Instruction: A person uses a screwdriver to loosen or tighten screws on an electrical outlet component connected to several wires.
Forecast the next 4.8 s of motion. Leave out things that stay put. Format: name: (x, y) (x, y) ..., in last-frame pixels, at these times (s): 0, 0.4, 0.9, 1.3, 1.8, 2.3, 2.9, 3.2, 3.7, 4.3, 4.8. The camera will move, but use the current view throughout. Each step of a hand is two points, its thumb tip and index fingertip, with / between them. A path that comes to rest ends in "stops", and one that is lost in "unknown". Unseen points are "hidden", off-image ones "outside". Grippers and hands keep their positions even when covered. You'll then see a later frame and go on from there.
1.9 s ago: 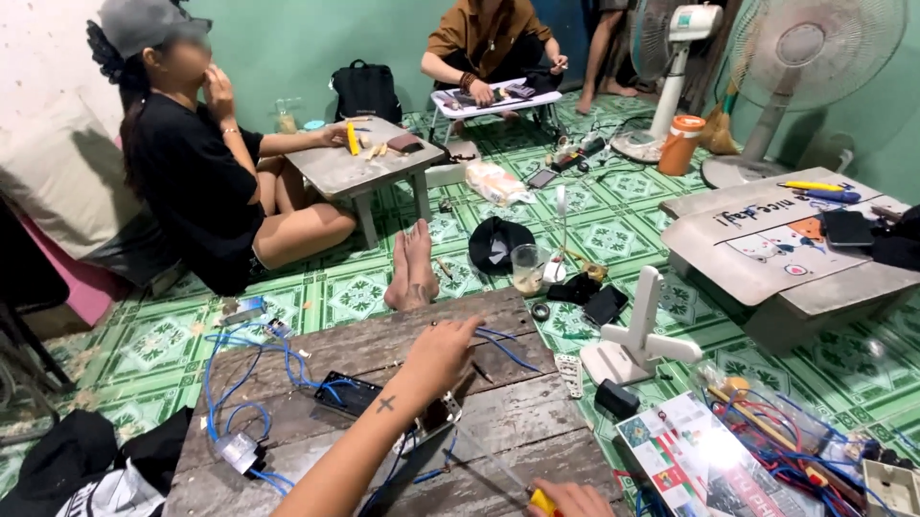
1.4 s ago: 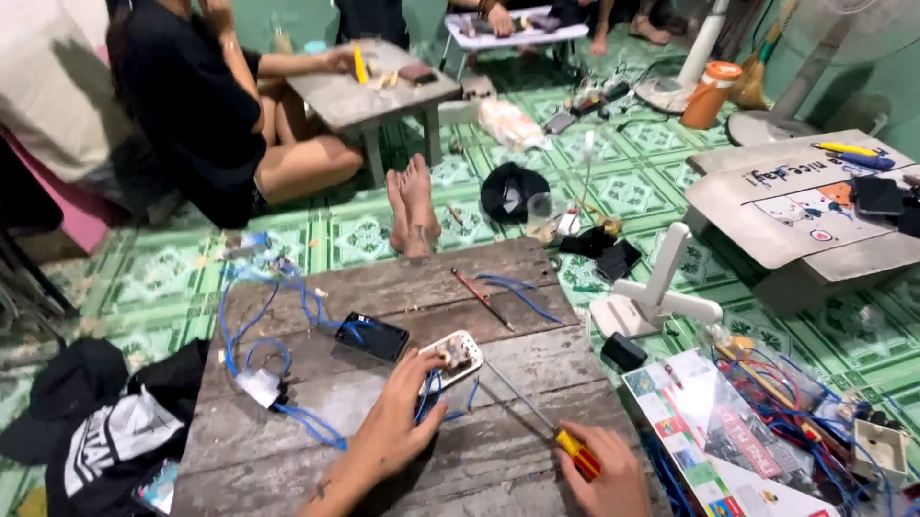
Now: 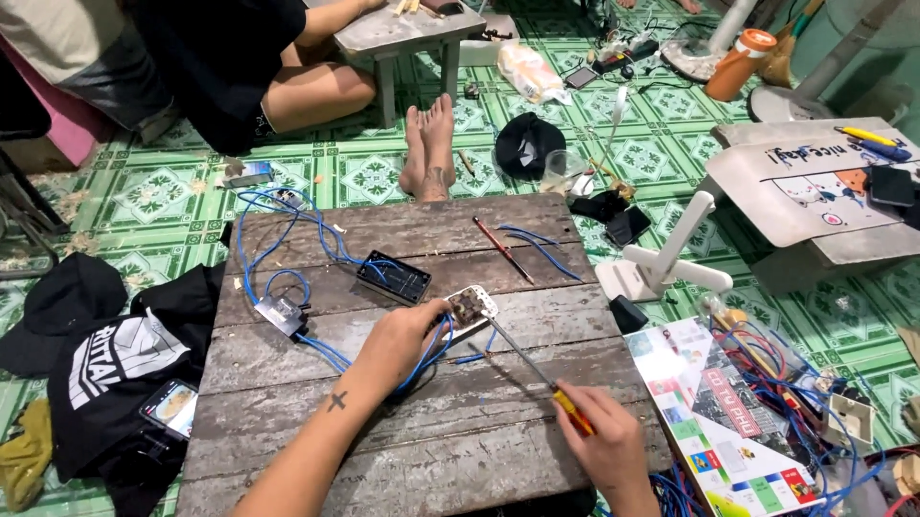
screwdriver with red and yellow handle: (555, 391) (520, 395) (520, 398) (520, 396) (520, 397) (521, 396) (520, 398) (520, 396) (519, 403) (519, 393) (525, 395)
right hand: (558, 416)/(561, 386) (525, 417)/(526, 387) (525, 421)/(525, 388) (526, 421)/(526, 390) (526, 419)/(524, 390) (526, 417)/(525, 388) (526, 417)/(524, 387) (526, 413)/(523, 388) (532, 430)/(521, 391) (522, 411)/(521, 379) (532, 410)/(529, 381)

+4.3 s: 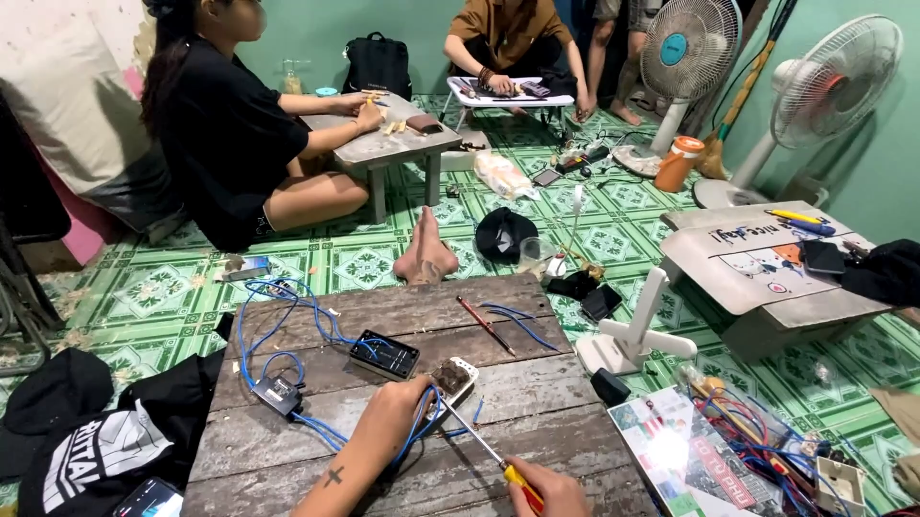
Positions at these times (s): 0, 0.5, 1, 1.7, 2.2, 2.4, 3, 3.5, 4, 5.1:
left hand: (433, 392)/(431, 391) (435, 398)/(435, 397) (435, 398)/(435, 395) (434, 403)/(439, 398) (439, 401)/(439, 402) (440, 397)/(434, 407) (444, 396)/(434, 410) (447, 394)/(430, 414) (447, 394)/(426, 414) (442, 401)/(439, 404)
right hand: (511, 485)/(507, 452) (519, 482)/(514, 453) (520, 480)/(510, 449) (525, 480)/(511, 447) (521, 483)/(512, 456) (518, 491)/(511, 458) (518, 494)/(508, 455) (521, 486)/(507, 453) (531, 487)/(502, 454) (539, 493)/(526, 454)

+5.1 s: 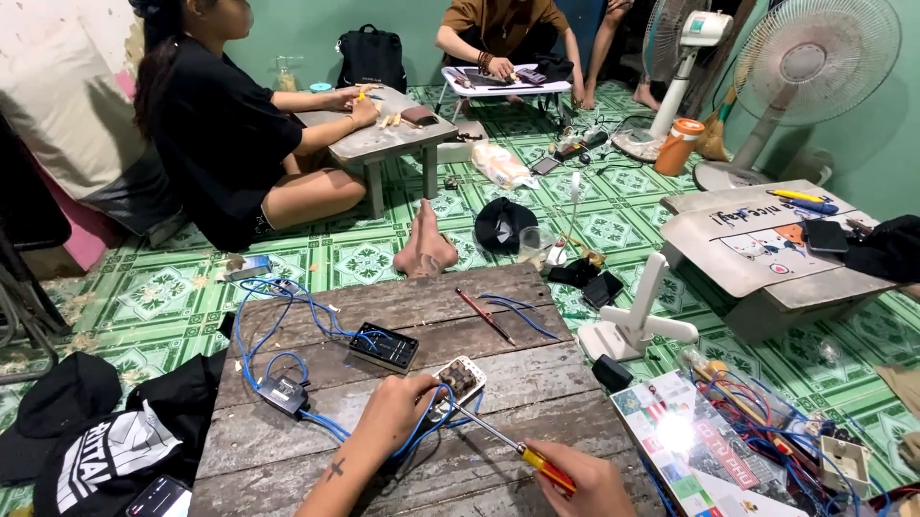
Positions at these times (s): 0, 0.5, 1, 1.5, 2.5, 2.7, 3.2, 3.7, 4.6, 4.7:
right hand: (540, 478)/(527, 440) (540, 464)/(539, 438) (533, 479)/(526, 465) (537, 498)/(533, 457) (541, 479)/(524, 468) (546, 474)/(526, 466) (548, 469)/(529, 466) (551, 466)/(530, 465) (540, 475)/(527, 467) (535, 477)/(525, 466)

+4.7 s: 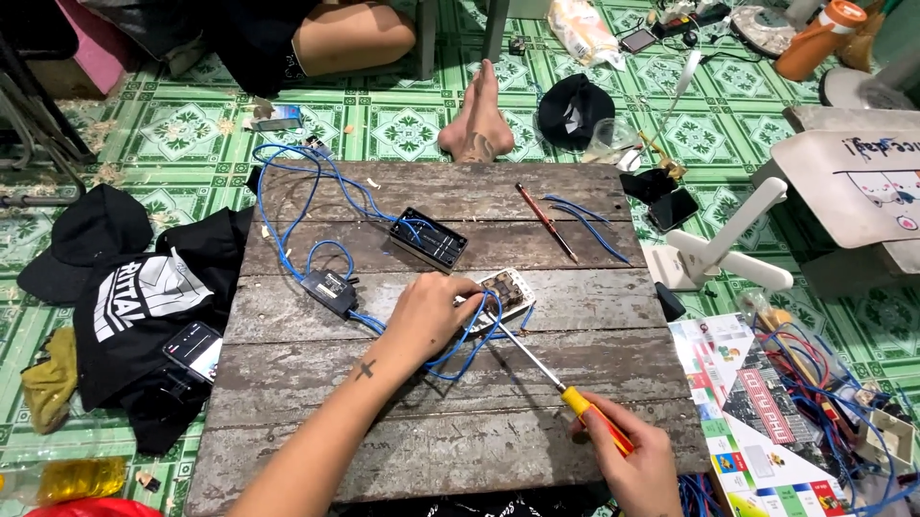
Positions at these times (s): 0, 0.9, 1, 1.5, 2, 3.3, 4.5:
right hand: (588, 413)/(576, 397) (578, 417)/(587, 397) (577, 418)/(587, 394) (568, 417)/(588, 397) (570, 415)/(585, 395) (598, 399)/(609, 392) (596, 434)/(616, 424)

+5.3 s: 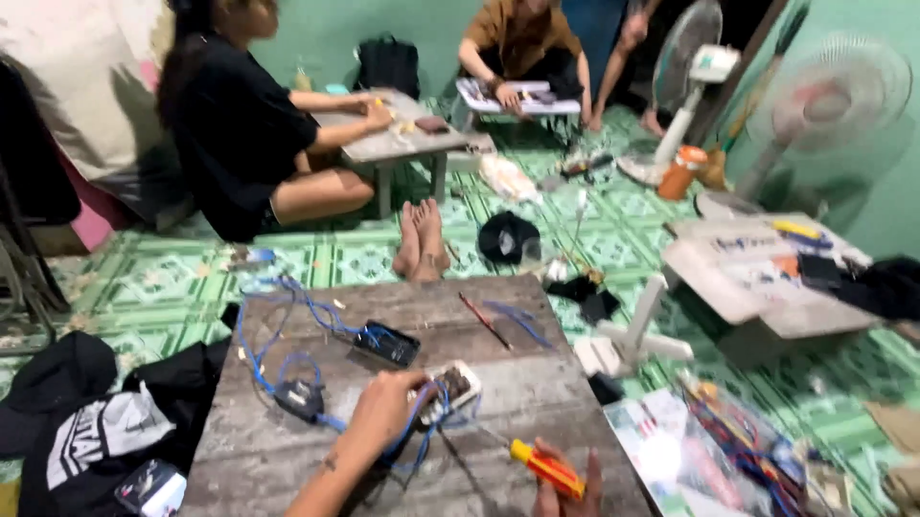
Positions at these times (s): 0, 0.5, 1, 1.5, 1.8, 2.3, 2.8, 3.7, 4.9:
right hand: (548, 474)/(596, 450) (550, 480)/(589, 448) (554, 472)/(597, 441) (555, 476)/(583, 440) (542, 480)/(561, 458) (542, 491)/(555, 502) (536, 484)/(551, 498) (527, 489)/(542, 479) (528, 492)/(538, 472)

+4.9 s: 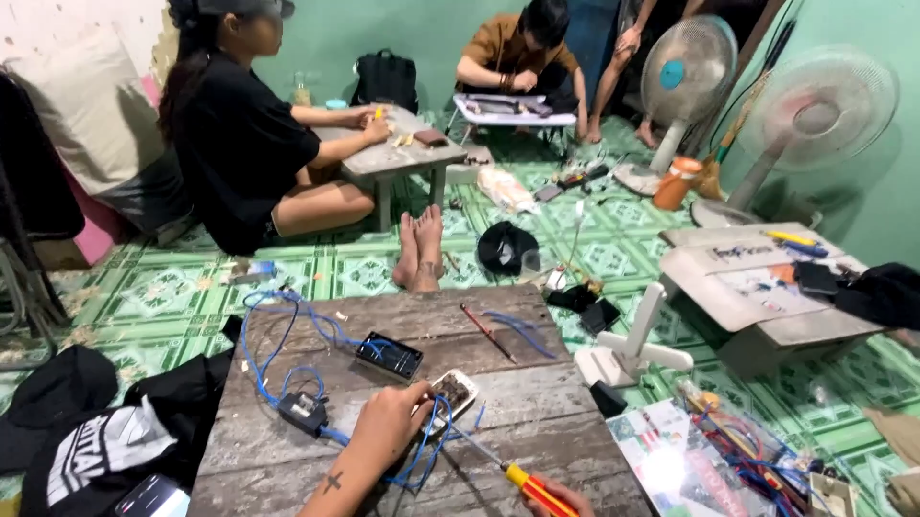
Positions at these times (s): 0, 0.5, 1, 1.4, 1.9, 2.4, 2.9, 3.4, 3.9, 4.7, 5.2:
right hand: (528, 503)/(539, 482) (524, 493)/(539, 483) (521, 500)/(537, 482) (529, 495)/(540, 485) (535, 495)/(545, 481) (533, 495)/(543, 480) (520, 506)/(531, 488) (533, 499)/(540, 484) (530, 499)/(547, 475) (528, 495)/(550, 466) (531, 494)/(559, 469)

